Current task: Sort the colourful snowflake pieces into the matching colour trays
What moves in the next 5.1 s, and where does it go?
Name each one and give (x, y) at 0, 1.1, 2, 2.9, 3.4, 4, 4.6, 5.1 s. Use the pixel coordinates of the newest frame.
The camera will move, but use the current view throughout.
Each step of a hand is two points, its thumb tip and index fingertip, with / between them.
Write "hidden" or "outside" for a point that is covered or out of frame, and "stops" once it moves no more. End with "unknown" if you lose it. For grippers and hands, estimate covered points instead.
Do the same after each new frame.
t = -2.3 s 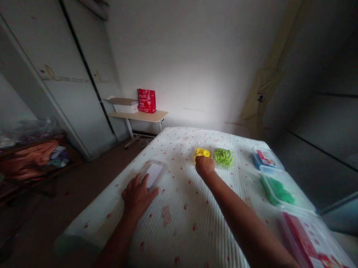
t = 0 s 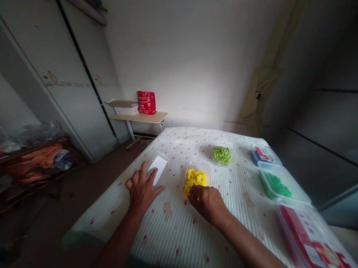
clear plastic lid with red label: (156, 170) (170, 174) (197, 179) stops
left hand: (160, 185)/(156, 171) (161, 180)/(159, 171) (207, 199)/(208, 190) (190, 161)/(188, 166) (189, 160)/(186, 167) (190, 163)/(187, 167) stops
right hand: (192, 195)/(193, 198) (192, 195)/(193, 198) (215, 169)/(212, 168) (207, 164)/(209, 169) (207, 166)/(210, 169) (206, 166)/(210, 169) (205, 166)/(208, 169) (202, 181)/(209, 184)

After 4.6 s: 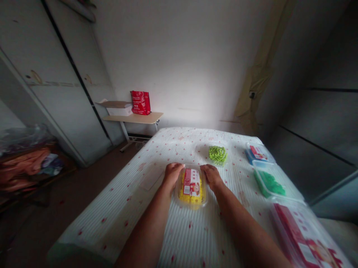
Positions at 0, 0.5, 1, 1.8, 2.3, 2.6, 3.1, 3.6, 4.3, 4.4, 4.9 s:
clear tray of yellow snowflake pieces: (191, 191) (192, 190) (197, 187) (232, 142) (234, 148) stops
clear plastic lid with red label: (192, 184) (192, 183) (197, 176) (235, 135) (235, 141) stops
clear tray of lime green snowflake pieces: (218, 155) (218, 155) (218, 155) (218, 154) (212, 161) (207, 173) (200, 194) stops
clear plastic lid with red label: (151, 177) (151, 177) (151, 177) (151, 177) (151, 177) (151, 177) (151, 177) (149, 174) (192, 181) (198, 185) (200, 187)
left hand: (185, 166)/(184, 168) (183, 165)/(181, 168) (177, 161)/(181, 167) (212, 157)/(210, 158) (202, 165)/(203, 167) (197, 176)/(200, 176) (173, 187)/(173, 181) (151, 186)/(153, 181) (179, 178)/(180, 183) (182, 181)/(180, 190) (184, 183)/(184, 188)
right hand: (201, 167)/(203, 170) (197, 183)/(205, 185) (208, 182)/(212, 186) (239, 140)/(239, 143) (238, 148)/(239, 152) unknown

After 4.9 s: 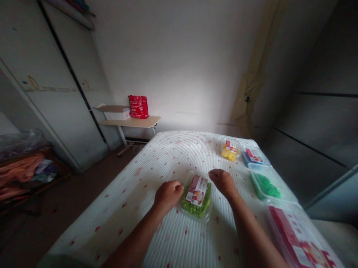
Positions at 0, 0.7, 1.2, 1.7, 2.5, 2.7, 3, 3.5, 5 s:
clear plastic lid with red label: (197, 191) (197, 191) (197, 191) (199, 188) (196, 189) (187, 186) (185, 185) hidden (198, 191)
left hand: (181, 188)/(181, 193) (195, 172)/(193, 175) (193, 172)/(191, 177) (189, 170)/(188, 176) (186, 172)/(185, 178) (184, 172)/(181, 179) (184, 172)/(179, 180) unknown
right hand: (211, 174)/(208, 175) (212, 177)/(216, 184) (213, 178)/(216, 184) (210, 176)/(213, 182) (213, 188)/(214, 194) (216, 191)/(216, 190) (213, 197)/(212, 196) (205, 192)/(203, 192) (209, 184)/(213, 188)

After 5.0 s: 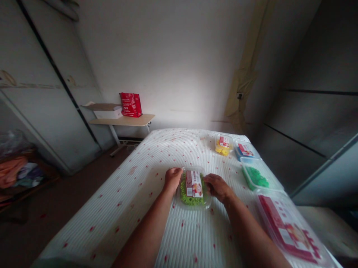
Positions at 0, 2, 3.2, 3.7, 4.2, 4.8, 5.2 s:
left hand: (184, 168)/(181, 175) (185, 169)/(183, 168) (185, 170)/(183, 168) (184, 169)/(184, 169) (187, 205)/(177, 176) (188, 206)/(182, 179) (188, 208)/(182, 180)
right hand: (204, 178)/(207, 182) (199, 168)/(203, 173) (207, 193)/(207, 196) (208, 191)/(206, 195) (205, 205)/(204, 195) stops

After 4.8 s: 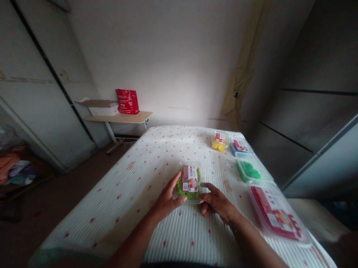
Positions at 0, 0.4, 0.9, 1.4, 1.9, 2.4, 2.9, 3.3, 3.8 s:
clear tray of lime green snowflake pieces: (189, 185) (190, 184) (189, 186) (188, 184) (188, 184) (195, 180) (224, 159) (228, 155) (227, 158)
clear plastic lid with red label: (190, 180) (191, 179) (190, 181) (189, 178) (190, 178) (196, 174) (225, 155) (230, 151) (228, 154)
right hand: (201, 194)/(199, 187) (201, 195)/(200, 188) (197, 197)/(198, 189) (199, 189)/(201, 185) (200, 182)/(199, 181) (249, 177)/(246, 167) (285, 178)/(280, 172) (279, 179)/(275, 175) (253, 196)/(245, 187)

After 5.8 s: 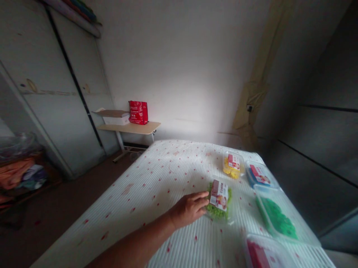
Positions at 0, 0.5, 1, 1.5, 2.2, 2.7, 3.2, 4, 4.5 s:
clear tray of yellow snowflake pieces: (233, 168) (233, 168) (233, 168) (233, 168) (233, 168) (224, 170) (181, 165) (173, 165) (173, 165)
clear plastic lid with red label: (234, 162) (234, 162) (234, 162) (234, 162) (234, 162) (225, 164) (182, 159) (174, 160) (174, 160)
clear tray of lime green snowflake pieces: (219, 201) (151, 189) (137, 189) stops
clear plastic lid with red label: (220, 195) (152, 183) (138, 183) stops
lidded clear tray of red pieces: hidden (200, 195) (164, 159) (155, 158) stops
lidded clear tray of blue pieces: (260, 177) (260, 177) (260, 177) (260, 177) (260, 177) (260, 177) (260, 177) (260, 177) (236, 171)
left hand: (204, 209)/(211, 205) (133, 202)/(143, 192) (116, 200)/(127, 190) (116, 201)/(127, 189) (118, 201)/(128, 185) stops

